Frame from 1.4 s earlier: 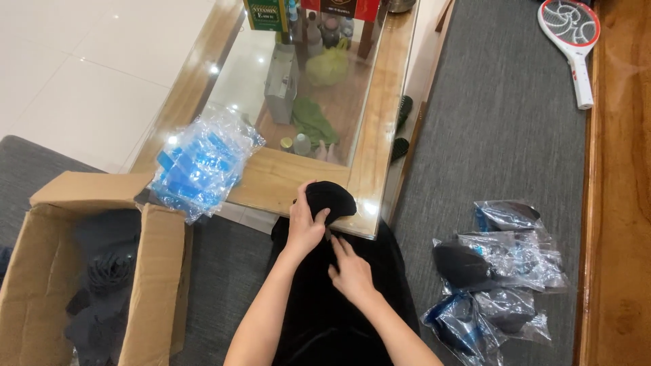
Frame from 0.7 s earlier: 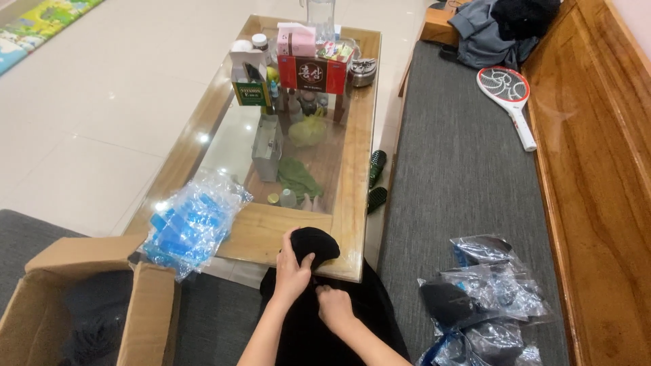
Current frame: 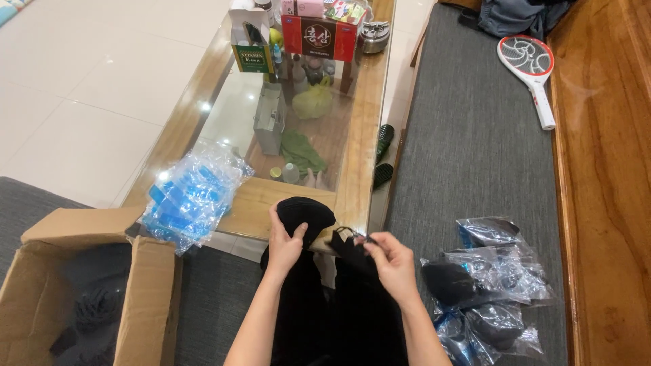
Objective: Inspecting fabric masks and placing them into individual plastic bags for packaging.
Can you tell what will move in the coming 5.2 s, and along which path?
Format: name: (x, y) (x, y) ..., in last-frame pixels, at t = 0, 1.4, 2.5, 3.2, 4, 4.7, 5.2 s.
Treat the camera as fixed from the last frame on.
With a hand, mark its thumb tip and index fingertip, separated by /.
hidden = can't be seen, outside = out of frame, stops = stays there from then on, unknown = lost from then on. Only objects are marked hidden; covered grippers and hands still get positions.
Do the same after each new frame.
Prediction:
stack of black fabric masks: (304, 217) (340, 229) (340, 226) (340, 226) (330, 225) (320, 227) (332, 220)
single black fabric mask: (351, 249) (343, 231) hidden hidden hidden hidden hidden
left hand: (302, 228)/(285, 200) (343, 236)/(325, 208) (339, 238)/(339, 206) (333, 237)/(339, 207) (310, 207)/(300, 200) (298, 213)/(316, 213) (247, 199)/(226, 180)
right hand: (366, 247)/(362, 241) (354, 233)/(362, 225) (339, 242)/(349, 217) (336, 240)/(343, 219) (333, 230)/(334, 217) (321, 236)/(326, 219) (332, 218)/(339, 214)

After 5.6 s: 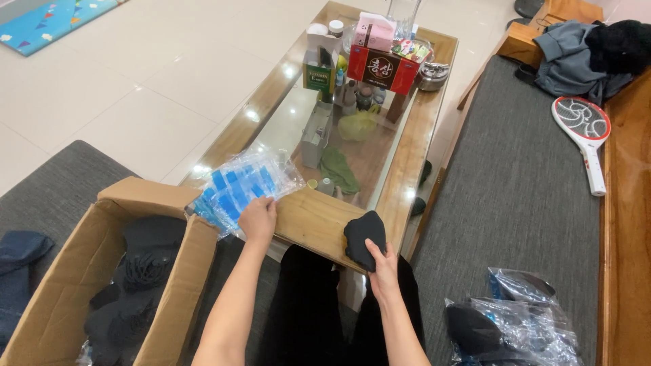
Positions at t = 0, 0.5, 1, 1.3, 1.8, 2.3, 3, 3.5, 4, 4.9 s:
stack of black fabric masks: (364, 239) (392, 240) (371, 249) (364, 255) (370, 260) (367, 262) (368, 265) (359, 271) (358, 262) (357, 254)
clear plastic bag with blue print: (262, 183) (330, 227) (325, 226) (329, 224) (340, 222) (339, 223) (345, 225) (343, 233) (341, 235) (350, 237)
left hand: (275, 203)/(272, 201) (348, 266)/(342, 244) (341, 240)/(342, 237) (342, 240)/(345, 233) (357, 256)/(358, 239) (349, 252)/(351, 241) (358, 264)/(363, 259) (351, 257)/(343, 239) (347, 259)/(348, 249) (331, 250)/(338, 248)
right hand: (364, 237)/(372, 239) (394, 238)/(403, 239) (369, 248)/(377, 244) (363, 254)/(369, 251) (367, 257)/(376, 249) (364, 263)/(371, 253) (366, 255)/(373, 254) (363, 258)/(366, 260) (364, 260)/(366, 247) (366, 265)/(377, 242)

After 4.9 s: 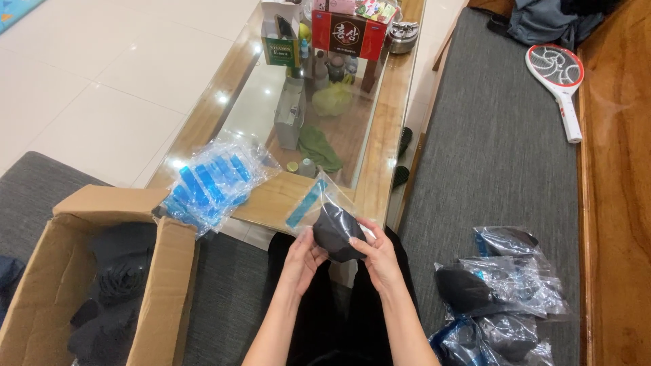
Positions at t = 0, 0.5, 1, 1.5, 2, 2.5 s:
stack of black fabric masks: (338, 232) (335, 230) (299, 222) (344, 218) (343, 222) (348, 227)
clear plastic bag with blue print: (330, 216) (330, 226) (311, 217) (342, 215) (343, 218) (347, 227)
left hand: (311, 232)/(319, 229) (318, 236)/(323, 235) (296, 226)/(306, 223) (343, 258)/(345, 266) (342, 238)/(337, 207) (338, 230)/(337, 217)

